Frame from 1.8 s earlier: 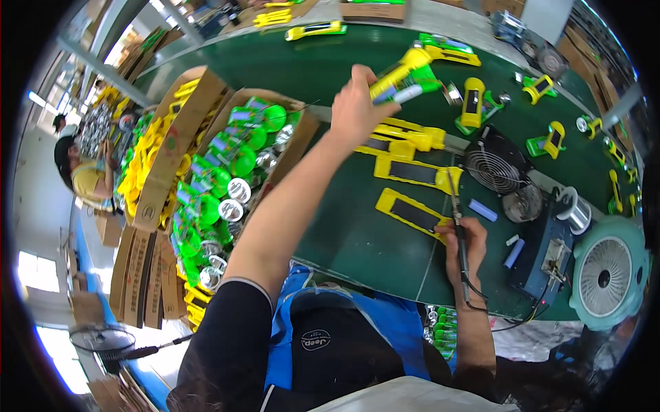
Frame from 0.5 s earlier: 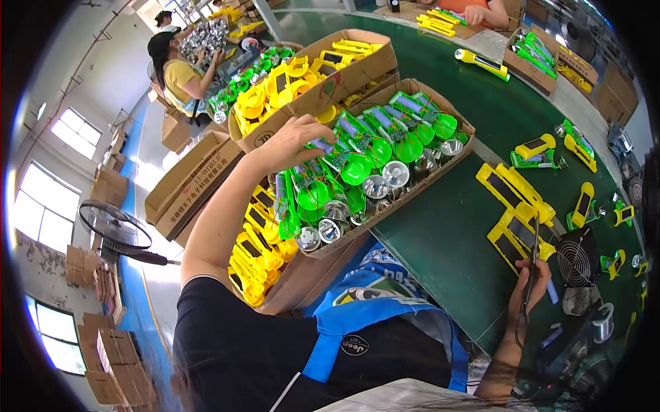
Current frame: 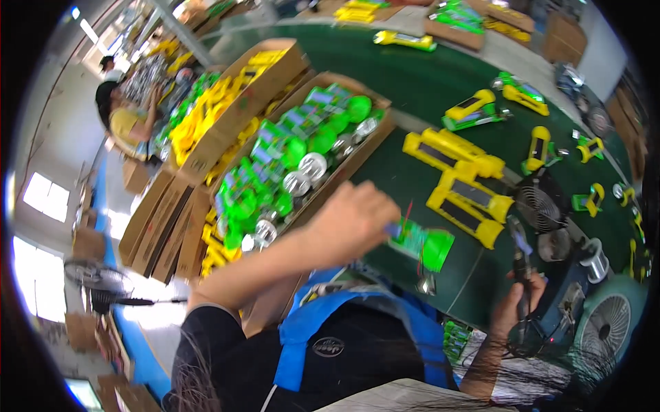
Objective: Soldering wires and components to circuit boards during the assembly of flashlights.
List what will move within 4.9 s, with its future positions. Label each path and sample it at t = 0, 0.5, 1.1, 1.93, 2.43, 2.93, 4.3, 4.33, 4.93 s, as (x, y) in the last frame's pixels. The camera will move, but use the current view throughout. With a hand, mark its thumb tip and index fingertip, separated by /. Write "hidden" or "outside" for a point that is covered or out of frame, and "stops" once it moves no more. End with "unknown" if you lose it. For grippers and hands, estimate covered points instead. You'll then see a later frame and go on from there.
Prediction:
soldering iron with solder feed tube: (521, 270) (499, 305) (485, 290) (477, 288) (483, 286) (498, 277) (495, 260) stops
green flashlight housing with circuit board: (418, 241) (440, 249) (435, 252) (444, 249) (445, 252) (445, 251) (418, 250) stops
left hand: (382, 232)/(390, 217) (442, 243)/(451, 232) (429, 251)/(436, 246) (432, 247)/(432, 245) (431, 248)/(432, 246) (432, 247)/(432, 245) (441, 224)/(442, 223) (441, 224)/(442, 224) (439, 227)/(435, 228)
right hand: (518, 285)/(528, 274) (511, 312)/(509, 303) (494, 292)/(494, 287) (483, 287)/(486, 286) (488, 292)/(490, 288) (498, 287)/(507, 277) (506, 259)/(505, 254) (502, 258)/(501, 254) (501, 258)/(498, 257)

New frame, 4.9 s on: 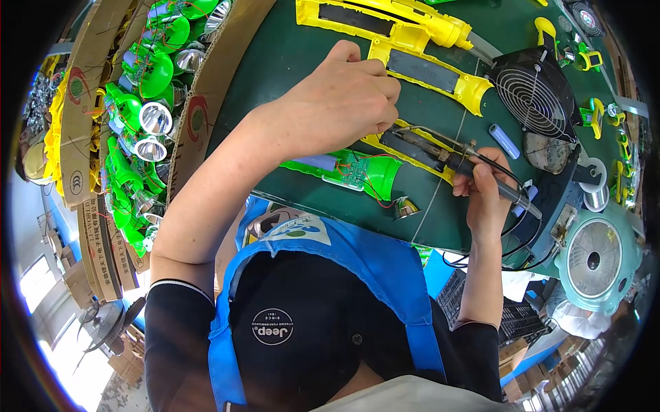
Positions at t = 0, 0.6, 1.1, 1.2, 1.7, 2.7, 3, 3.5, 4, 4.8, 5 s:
soldering iron with solder feed tube: (462, 166) (458, 172) (477, 180) (474, 180) (477, 180) (462, 158) (486, 191) (469, 189) (499, 203) (478, 178) (485, 190)
left hand: (374, 124)/(368, 126) (376, 119)/(371, 120) (375, 117)/(372, 120) (374, 117)/(373, 120) (372, 120)/(372, 123) (401, 164)/(409, 160) (397, 155)/(398, 154) (391, 157)/(396, 153) (396, 156)/(396, 153) (296, 141)/(305, 126) (338, 159)/(358, 147)
right hand: (478, 165)/(471, 159) (465, 165)/(463, 158) (491, 185)/(486, 172) (489, 187)/(484, 173) (490, 194)/(487, 178) (482, 180)/(477, 156) (507, 190)/(494, 180) (482, 189)/(481, 180) (510, 219)/(507, 198) (480, 205)/(491, 180) (497, 216)/(493, 184)

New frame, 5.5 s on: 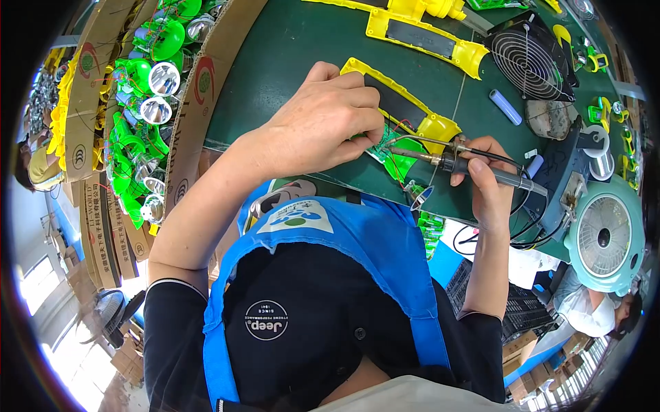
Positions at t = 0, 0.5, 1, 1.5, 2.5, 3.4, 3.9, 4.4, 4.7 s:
soldering iron with solder feed tube: (459, 166) (454, 172) (474, 166) (511, 118) (476, 125) (475, 96) (521, 159) (463, 186) (448, 182)
green flashlight housing with circuit board: (379, 149) (380, 152) (384, 145) (365, 138) outside outside hidden hidden hidden
yellow flashlight cover with solar panel: (397, 105) (397, 105) (397, 105) (403, 111) outside outside hidden hidden hidden
yellow flashlight cover with solar panel: (424, 39) (424, 39) (424, 39) (424, 39) (424, 82) (406, 63) (412, 67) stops
green flashlight housing with circuit board: hidden hidden hidden hidden hidden (124, 66) (373, 128) (385, 133) (381, 131)
left hand: (364, 137)/(365, 137) (365, 137)/(364, 138) (364, 135)/(365, 135) (379, 88)/(392, 75) outside (116, 78)/(114, 53) (343, 121)/(355, 98) (378, 119)/(380, 112) (367, 131)/(369, 126)
right hand: (473, 161)/(465, 153) (462, 167)/(461, 157) (491, 170)/(483, 154) (496, 118)/(516, 103) (460, 121)/(481, 105) (466, 87)/(477, 69) (529, 181)/(532, 162) (476, 187)/(472, 176) (460, 185)/(462, 179)

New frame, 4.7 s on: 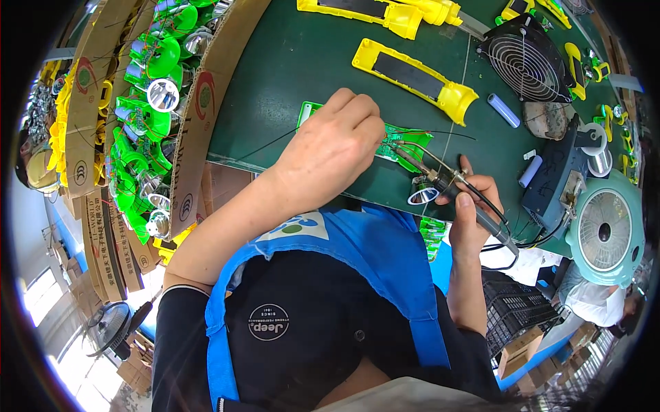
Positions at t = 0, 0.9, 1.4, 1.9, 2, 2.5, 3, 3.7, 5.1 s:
soldering iron with solder feed tube: (450, 187) (458, 189) (448, 189) (460, 189) (472, 189) (531, 161) (471, 89) (483, 155) (468, 153)
yellow flashlight cover with solar panel: (411, 77) (411, 77) (411, 77) (411, 77) (411, 77) (411, 77) (409, 75) (436, 130) (428, 131)
left hand: (369, 141)/(371, 137) (368, 140)/(373, 136) (368, 139)/(371, 136) (367, 139)/(371, 137) (367, 139)/(372, 137) (367, 139)/(370, 136) (361, 142)/(365, 137) (397, 105)/(403, 99) (385, 117)/(388, 116)
right hand: (462, 190)/(464, 184) (469, 196)/(470, 185) (457, 193)/(460, 185) (470, 198)/(473, 185) (479, 199)/(482, 183) (533, 182)/(544, 156) (455, 91)/(468, 73) (467, 159)/(492, 146) (477, 152)/(477, 143)

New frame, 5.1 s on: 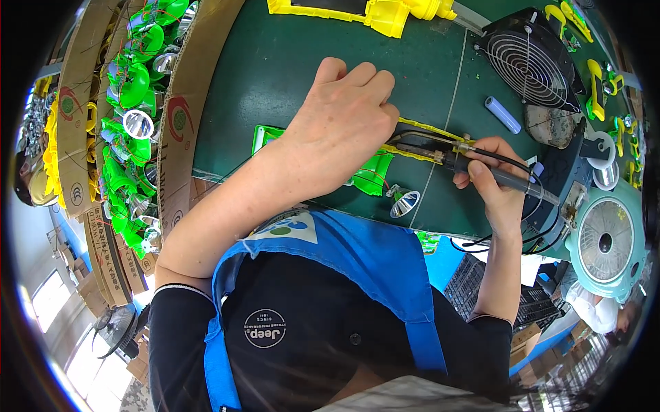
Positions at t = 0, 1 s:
soldering iron with solder feed tube: (461, 163) (481, 162)
right hand: (471, 162)/(471, 151) (495, 169)/(490, 154)

